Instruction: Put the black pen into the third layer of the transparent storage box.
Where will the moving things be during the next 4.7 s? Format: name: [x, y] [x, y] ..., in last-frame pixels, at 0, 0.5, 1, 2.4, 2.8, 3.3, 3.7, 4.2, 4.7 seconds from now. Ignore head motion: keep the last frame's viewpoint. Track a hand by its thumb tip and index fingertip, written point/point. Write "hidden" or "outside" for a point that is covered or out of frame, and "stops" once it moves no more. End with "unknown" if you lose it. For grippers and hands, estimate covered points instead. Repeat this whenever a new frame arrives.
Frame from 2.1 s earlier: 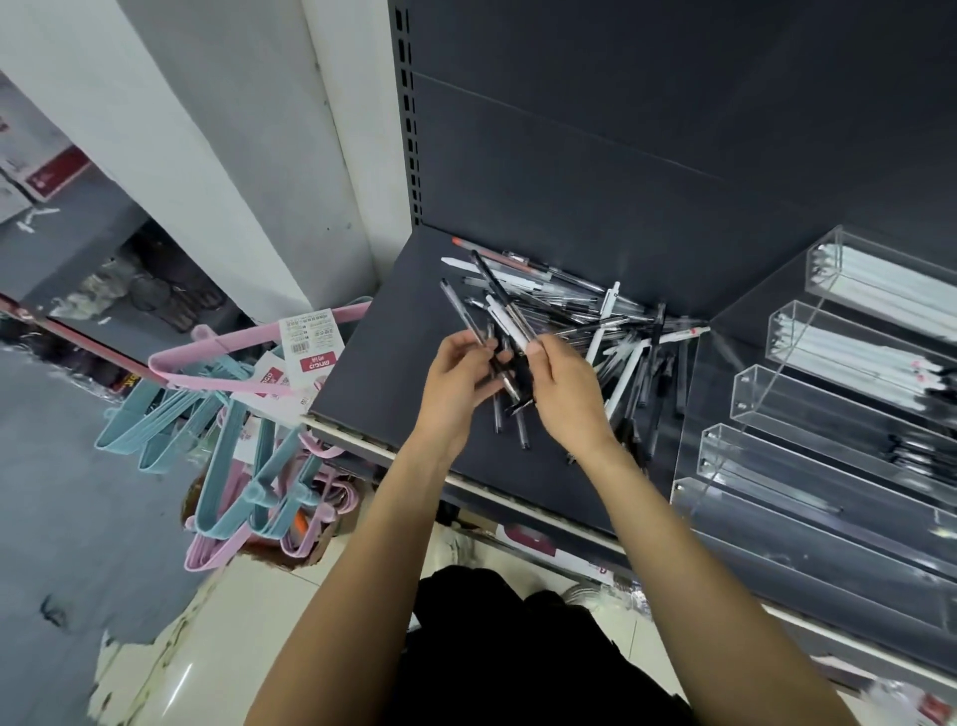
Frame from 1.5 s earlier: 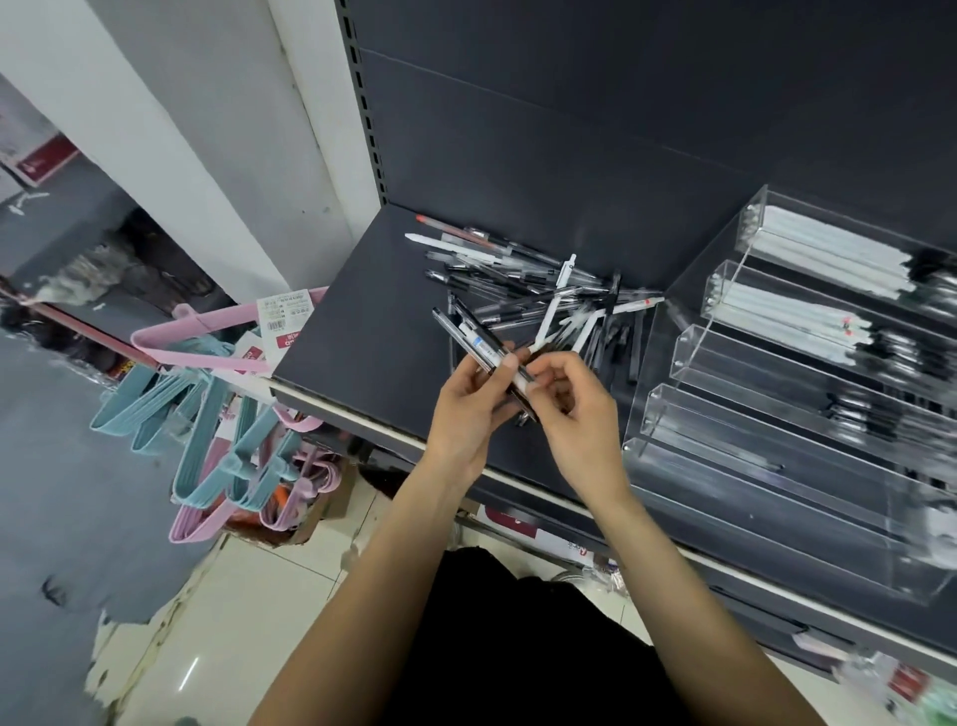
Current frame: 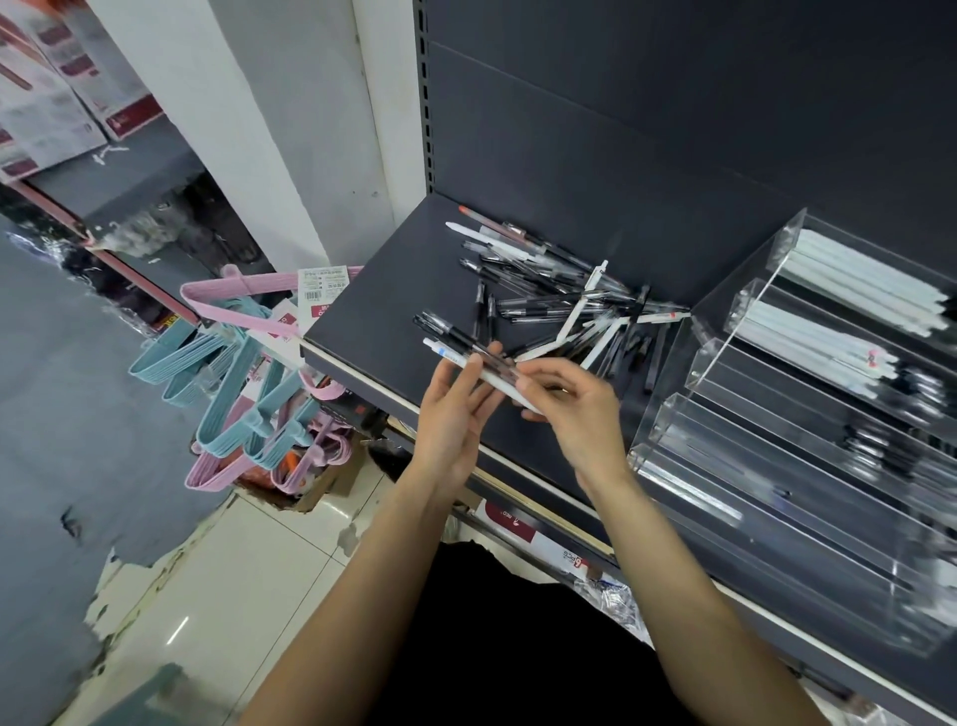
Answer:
white pen: [481, 376] [474, 381] [546, 339] [956, 350] [846, 346] [823, 343] [843, 357] hidden hidden
black gel pen: [473, 347] [467, 349] [506, 344] [779, 420] [751, 418] [764, 415] [775, 408] [859, 444] [920, 470]
black gel pen: [465, 352] [458, 354] [499, 351] [782, 427] [755, 425] [770, 421] [778, 414] [826, 455] [803, 473]
left hand: [478, 356]/[492, 346] [470, 346]/[480, 336] [512, 357]/[520, 355] [785, 422]/[792, 402] [763, 415]/[752, 395] [770, 411]/[761, 395] [780, 405]/[769, 385] [833, 457]/[835, 425] [812, 471]/[771, 419]
right hand: [519, 383]/[514, 368] [521, 417]/[520, 400] [577, 287]/[588, 244] outside [882, 351]/[871, 342] [851, 353]/[859, 350] outside [888, 491]/[891, 473] outside

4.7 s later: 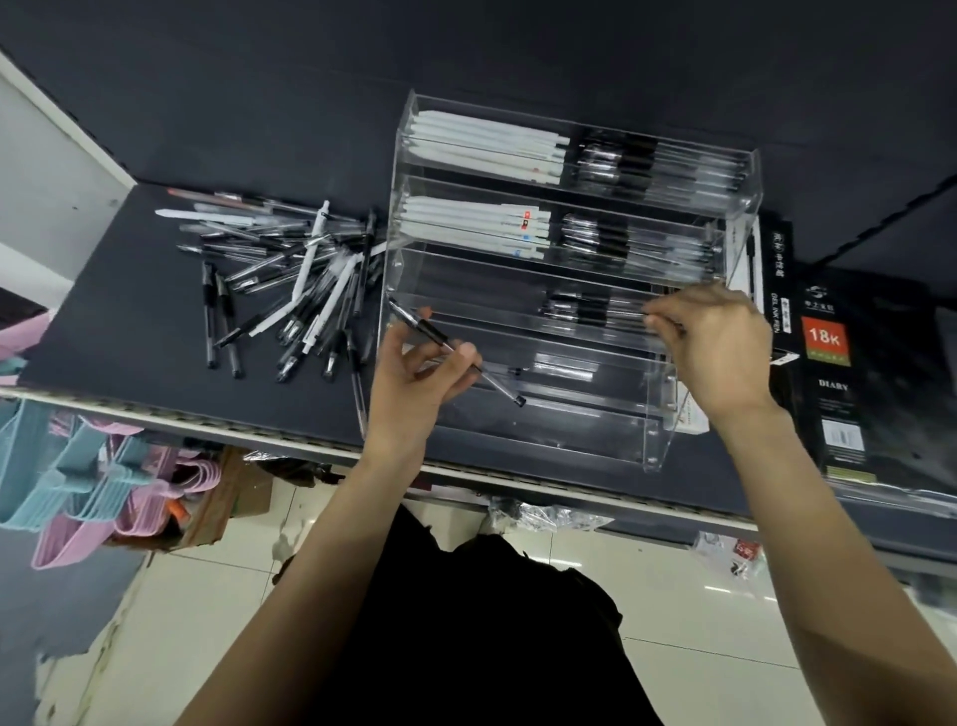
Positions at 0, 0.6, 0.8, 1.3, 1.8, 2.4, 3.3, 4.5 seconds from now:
black gel pen: [610, 310] [632, 315] hidden hidden hidden hidden hidden hidden
black gel pen: [456, 352] [514, 353] [547, 340] [614, 307] [615, 310] [618, 313] hidden hidden
black gel pen: hidden hidden hidden hidden hidden [365, 381] [315, 373] [148, 314]
black gel pen: [230, 325] [230, 325] [230, 325] [230, 325] [230, 325] [230, 325] [235, 336] [202, 329]
black gel pen: [209, 316] [209, 316] [209, 316] [209, 316] [209, 316] [209, 316] [219, 321] [188, 331]
left hand: [469, 346]/[441, 310] [522, 351]/[487, 319] [563, 348]/[530, 310] [556, 307]/[547, 286] [551, 307]/[548, 279] [471, 294]/[481, 278] [237, 321]/[205, 295] [191, 314]/[208, 306]
right hand: [656, 319]/[653, 314] [599, 342]/[596, 333] [594, 370]/[593, 362] [686, 337]/[666, 328] [693, 356]/[670, 339] [597, 332]/[582, 309] [342, 376]/[351, 345] [206, 333]/[194, 312]

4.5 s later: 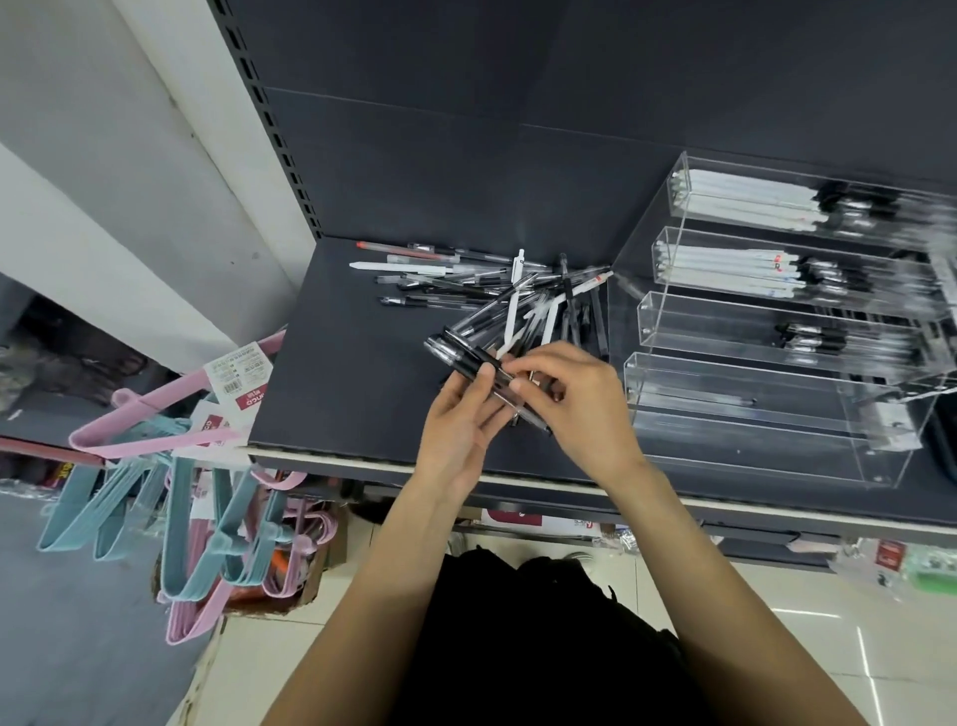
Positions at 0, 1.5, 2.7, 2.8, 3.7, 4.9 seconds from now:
black gel pen: [496, 368] [889, 347] hidden hidden hidden hidden
black gel pen: [487, 379] [835, 383] [852, 337] [851, 337] [925, 341] hidden
black gel pen: [480, 382] [824, 392] [815, 399] [817, 400] [867, 386] [829, 415]
left hand: [490, 365]/[504, 356] [835, 374]/[828, 366] [832, 388]/[781, 365] [832, 387]/[769, 363] [874, 387]/[809, 348] [800, 328]/[790, 310]
right hand: [511, 382]/[501, 363] [898, 348]/[881, 347] [932, 357]/[907, 347] [930, 355]/[898, 343] [906, 403]/[896, 383] [894, 413]/[837, 389]

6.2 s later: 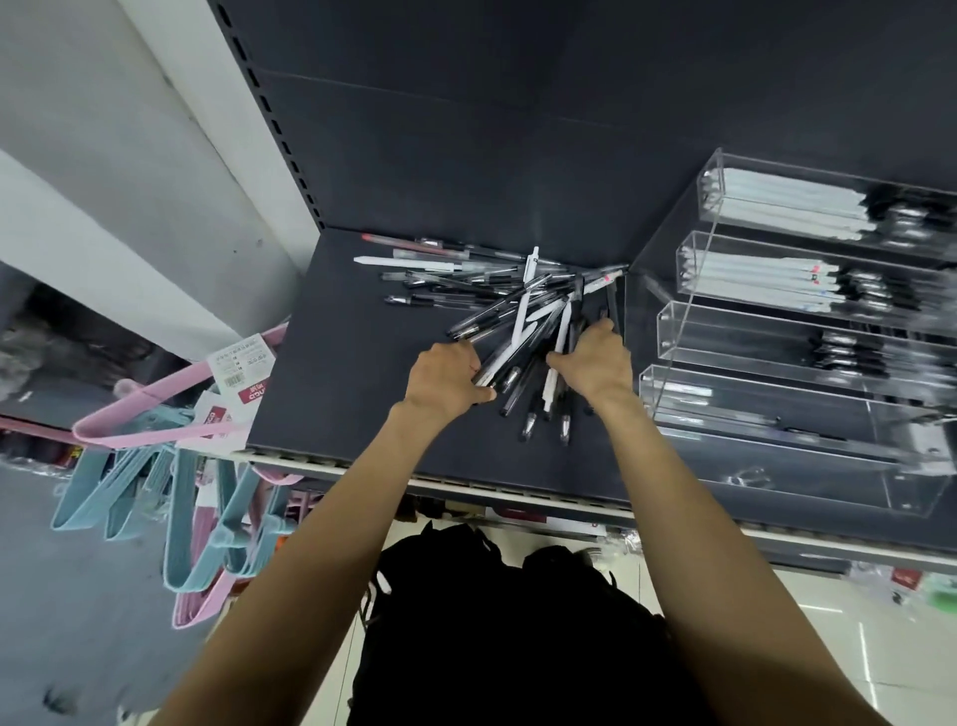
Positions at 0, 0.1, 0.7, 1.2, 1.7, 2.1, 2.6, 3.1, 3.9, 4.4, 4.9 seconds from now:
white pen: [505, 355] [509, 355] [510, 343] [498, 372] [412, 386] [419, 378] [418, 375] [342, 381] [475, 383] [644, 416] [820, 483]
black gel pen: hidden hidden [570, 325] [506, 338] [455, 290] [434, 367] [446, 361] [345, 356] [504, 367] [675, 408] [834, 461]
pair of black gel pens: hidden hidden [546, 404] [519, 402] [402, 363] [408, 357] [432, 371] [331, 364] [494, 369] [659, 406] [816, 467]
black gel pen: hidden hidden [492, 380] [490, 407] [426, 417] [435, 402] [445, 399] [502, 385] [481, 366] [646, 404] [804, 469]
left hand: [493, 391]/[474, 367] [492, 392]/[476, 367] [509, 379]/[529, 357] [509, 397]/[522, 384] [442, 396]/[443, 374] [458, 380]/[469, 368] [457, 371]/[465, 354] [384, 373]/[383, 354] [502, 394]/[511, 372] [671, 432]/[687, 406] [839, 476]/[858, 464]
right hand: [550, 353]/[601, 331] [553, 354]/[596, 341] [541, 351]/[549, 362] [486, 363]/[505, 371] [489, 316]/[507, 306] [447, 374]/[443, 367] [486, 377]/[462, 363] [558, 360]/[549, 342] [471, 303]/[473, 298] [609, 359]/[592, 302] [847, 447]/[831, 401]

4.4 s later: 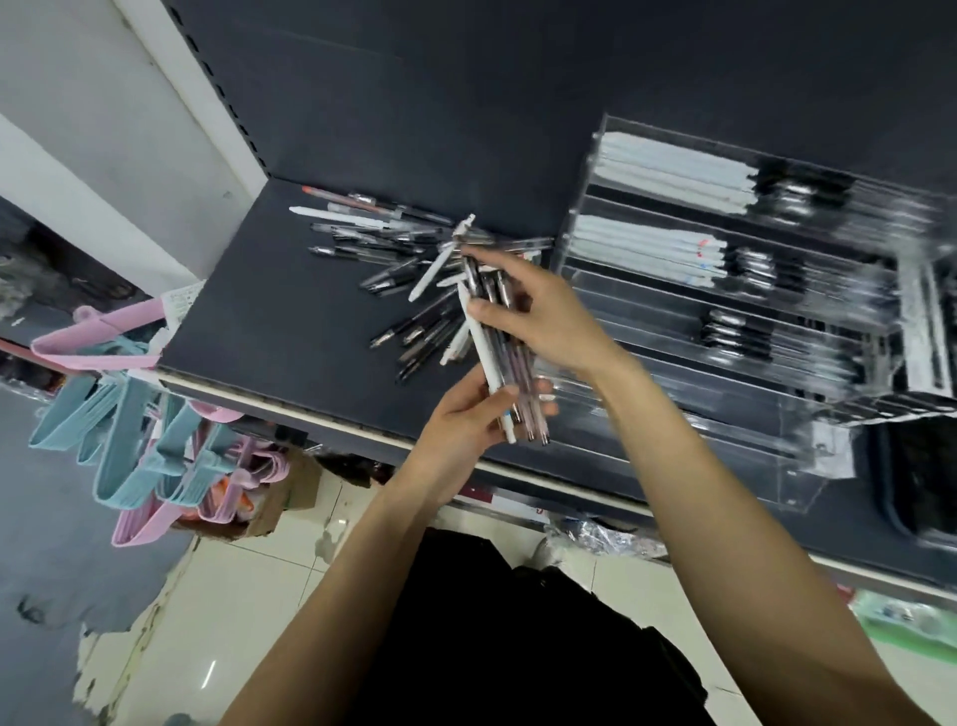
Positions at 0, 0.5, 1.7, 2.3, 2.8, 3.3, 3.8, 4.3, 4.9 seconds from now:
white pen: [486, 361] [639, 441] [585, 448] [666, 431] [617, 424] [604, 432] [617, 436] [635, 433] [640, 414]
black gel pen: [525, 359] [676, 428] [727, 417] hidden hidden hidden hidden hidden hidden
pair of black gel pens: [510, 356] [674, 439] [616, 441] [716, 428] [777, 412] [738, 410] [751, 410] [750, 414] [798, 427]
black gel pen: [496, 352] [660, 438] [608, 447] [688, 429] [637, 423] [624, 432] [641, 434] [661, 432] [881, 356]
left hand: [516, 382]/[536, 359] [684, 446]/[703, 436] [619, 444]/[626, 424] [708, 444]/[713, 416] [663, 436]/[654, 401] [650, 442]/[639, 405] [661, 448]/[654, 414] [678, 449]/[676, 416] [673, 433]/[678, 408]
right hand: [462, 303]/[459, 249] [680, 411]/[683, 369] [742, 408]/[731, 409] [706, 449]/[703, 428] [783, 403]/[779, 398] [760, 402]/[740, 398] [747, 399]/[724, 381] [748, 400]/[730, 395] [866, 365]/[876, 345]

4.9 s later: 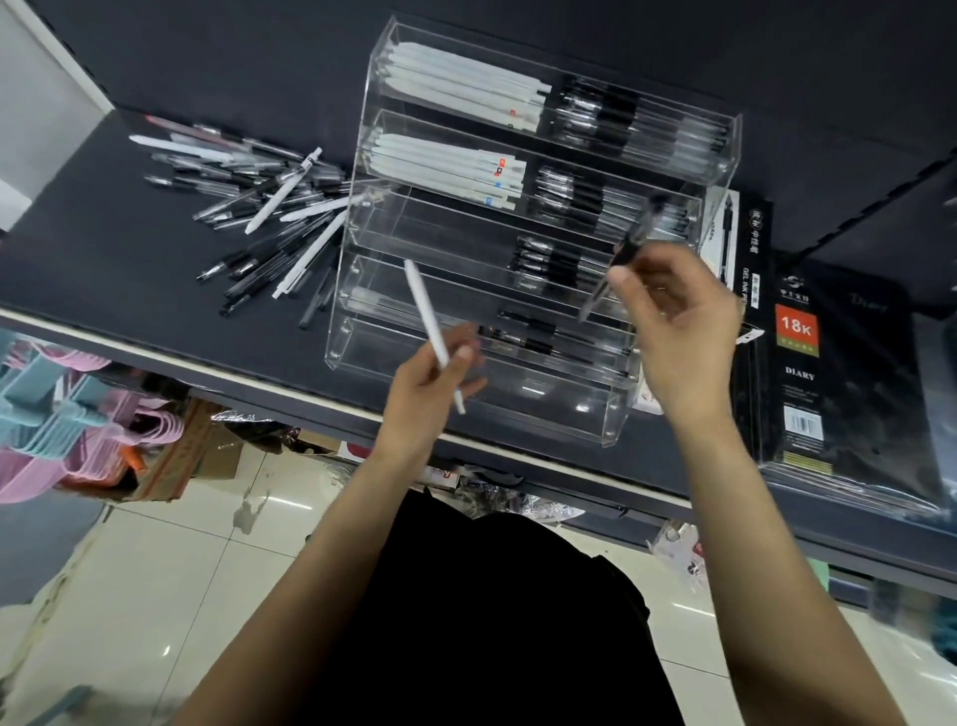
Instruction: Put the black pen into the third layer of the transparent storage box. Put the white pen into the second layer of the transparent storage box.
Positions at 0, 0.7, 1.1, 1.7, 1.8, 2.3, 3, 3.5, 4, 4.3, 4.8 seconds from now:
white pen: [435, 335] [394, 340] [401, 344] [350, 337] [349, 323] [471, 148] [462, 146] [455, 146] [427, 130] hidden hidden
black gel pen: [622, 259] [563, 333] [560, 330] [547, 335] [547, 335] hidden hidden hidden hidden hidden hidden
left hand: [466, 354]/[477, 331] [424, 352]/[439, 333] [431, 356]/[447, 338] [369, 319]/[413, 305] [361, 305]/[403, 284] [342, 212]/[334, 170] [354, 226]/[359, 185] [356, 228]/[361, 187] [155, 190]/[158, 176] [268, 204]/[258, 173] [257, 225]/[257, 196]
right hand: [613, 270]/[622, 249] [575, 350]/[569, 335] [597, 361]/[577, 355] [409, 354]/[407, 334] [374, 357]/[374, 334] [511, 149]/[514, 141] [513, 176]/[490, 153] [518, 175]/[490, 147] [264, 248]/[252, 220] [304, 263]/[336, 248] [306, 261]/[347, 241]

